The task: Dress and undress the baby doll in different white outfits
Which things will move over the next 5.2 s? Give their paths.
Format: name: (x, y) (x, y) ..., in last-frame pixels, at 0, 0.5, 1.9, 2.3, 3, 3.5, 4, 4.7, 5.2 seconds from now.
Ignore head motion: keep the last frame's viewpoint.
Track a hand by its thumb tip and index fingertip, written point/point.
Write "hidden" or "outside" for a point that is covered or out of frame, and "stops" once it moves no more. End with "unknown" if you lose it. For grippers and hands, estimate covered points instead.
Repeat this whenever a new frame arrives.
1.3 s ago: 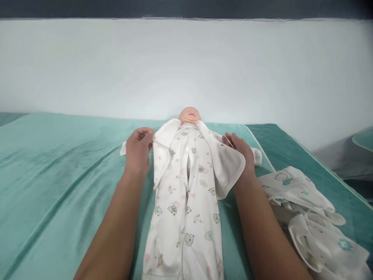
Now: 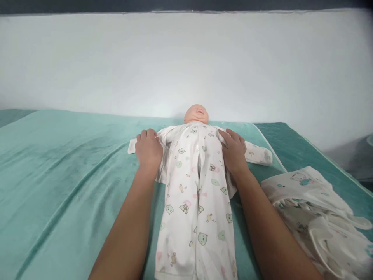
baby doll: (196, 129) (196, 129) (195, 129) (197, 128) (209, 129) (202, 132) (197, 132) (199, 126) (194, 128)
white baby shirt with pastel print: (227, 159) (227, 159) (162, 163) (164, 164) (172, 163) (166, 166) (161, 164) (234, 160) (233, 160)
left hand: (157, 139)/(159, 137) (167, 142)/(174, 130) (161, 141)/(164, 132) (162, 143)/(164, 130) (158, 144)/(153, 138) (157, 144)/(161, 134) (148, 145)/(152, 137) (222, 139)/(221, 142) (221, 142)/(225, 141)
right hand: (223, 143)/(218, 133) (222, 139)/(217, 131) (169, 141)/(167, 143) (170, 141)/(171, 139) (178, 132)/(180, 128) (170, 140)/(170, 133) (222, 138)/(221, 130) (234, 140)/(232, 135) (234, 140)/(231, 136)

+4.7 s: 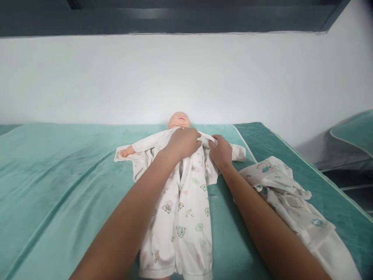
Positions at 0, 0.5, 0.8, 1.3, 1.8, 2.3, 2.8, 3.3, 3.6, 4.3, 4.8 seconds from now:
baby doll: (178, 132) (178, 133) (171, 133) (173, 133) (165, 129) (170, 134) (166, 137) (169, 159) stops
white baby pants with pastel print: (181, 206) (181, 206) (181, 206) (181, 206) (181, 206) (181, 206) (175, 196) (179, 204) (180, 207) (178, 204) (179, 203)
left hand: (197, 142)/(198, 144) (201, 145)/(205, 143) (192, 139)/(197, 139) (203, 145)/(206, 144) (195, 135)/(199, 135) (205, 138)/(205, 132) (161, 134)/(161, 134) (176, 141)/(172, 143) (179, 142)/(175, 145) (166, 144)/(160, 152) (159, 168)/(154, 166)
right hand: (212, 142)/(211, 137) (212, 142)/(210, 138) (217, 142)/(213, 138) (219, 143)/(215, 138) (221, 141)/(222, 136) (226, 145)/(221, 135) (203, 143)/(199, 136) (180, 152)/(181, 136) (177, 157)/(180, 144) (191, 156)/(206, 164) (193, 175)/(194, 169)

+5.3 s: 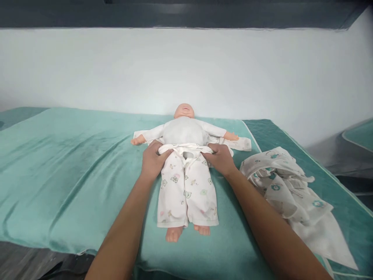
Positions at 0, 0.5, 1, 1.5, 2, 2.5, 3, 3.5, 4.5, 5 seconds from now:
white baby pants with pastel print: (187, 184) (188, 172) (188, 177) (187, 180) (187, 183) (187, 186) (186, 190) (188, 193) (190, 218) outside
left hand: (171, 149)/(164, 153) (169, 140)/(167, 140) (171, 157)/(168, 159) (170, 156)/(170, 153) (170, 164)/(168, 164) (177, 180)/(170, 176) (174, 180)/(169, 180) (188, 227)/(173, 186) (175, 227)/(180, 200) outside/(147, 268)
right hand: (202, 152)/(214, 156) (203, 143)/(206, 146) (201, 149)/(203, 148) (197, 165)/(212, 170) (195, 177)/(202, 169) (196, 169)/(203, 170) (200, 182)/(206, 184) (200, 178)/(206, 181) (200, 220)/(206, 209) outside

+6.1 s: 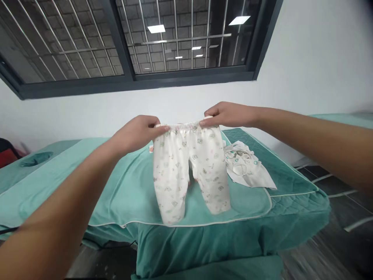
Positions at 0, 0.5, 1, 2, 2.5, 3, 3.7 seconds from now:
baby doll: (184, 144) (184, 144) (184, 144) (181, 140) (147, 143) (138, 146) (138, 145)
white baby shirt with pastel print: (206, 147) (206, 147) (206, 147) (206, 147) (206, 147) (206, 147) (194, 150)
white baby pants with pastel print: (190, 163) (181, 151) (174, 159) (158, 167) (158, 167) (158, 167) (169, 163)
left hand: (169, 129)/(155, 136) (177, 123)/(173, 116) (168, 149)/(166, 145) (179, 141)/(181, 143) (139, 143)/(142, 147) (129, 150)/(130, 155) (169, 160)/(169, 159)
right hand: (200, 128)/(217, 125) (170, 117)/(177, 115) (179, 153)/(181, 156) unknown

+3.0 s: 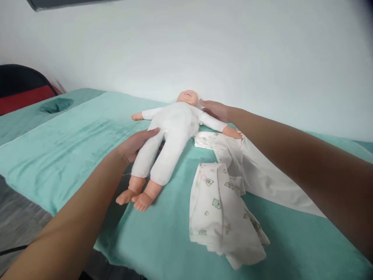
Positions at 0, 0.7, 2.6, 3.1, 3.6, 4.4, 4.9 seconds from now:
white baby shirt with pastel print: (259, 171) (301, 175) hidden hidden hidden hidden hidden
white baby pants with pastel print: (224, 214) (274, 224) hidden hidden hidden hidden hidden
left hand: (161, 129)/(161, 139) (267, 207)/(266, 200) unknown
right hand: (199, 101)/(198, 110) (313, 158)/(318, 157) (324, 262)/(286, 232) outside outside outside outside

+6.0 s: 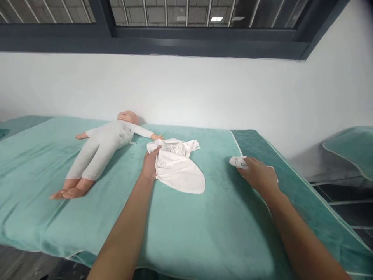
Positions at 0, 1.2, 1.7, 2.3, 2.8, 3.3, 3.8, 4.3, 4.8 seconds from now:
white baby shirt with teal print: (177, 165) (207, 185) (188, 189) (181, 178) (180, 176) (180, 158) stops
white baby pants with teal print: (248, 164) (270, 185) stops
left hand: (163, 147)/(163, 144) (145, 138)/(156, 135) (147, 153)/(142, 156) (172, 166)/(173, 161) (170, 157)/(165, 150) (171, 144)/(168, 138) (177, 148)/(171, 143) (182, 159)/(178, 153) (210, 188)/(205, 177)
right hand: (241, 167)/(241, 164) (240, 140)/(225, 137) (235, 144)/(234, 144) (185, 165)/(191, 155) (184, 159)/(191, 147) (186, 146)/(192, 139) (185, 151)/(190, 144) (219, 153)/(222, 145) (226, 154)/(232, 156)

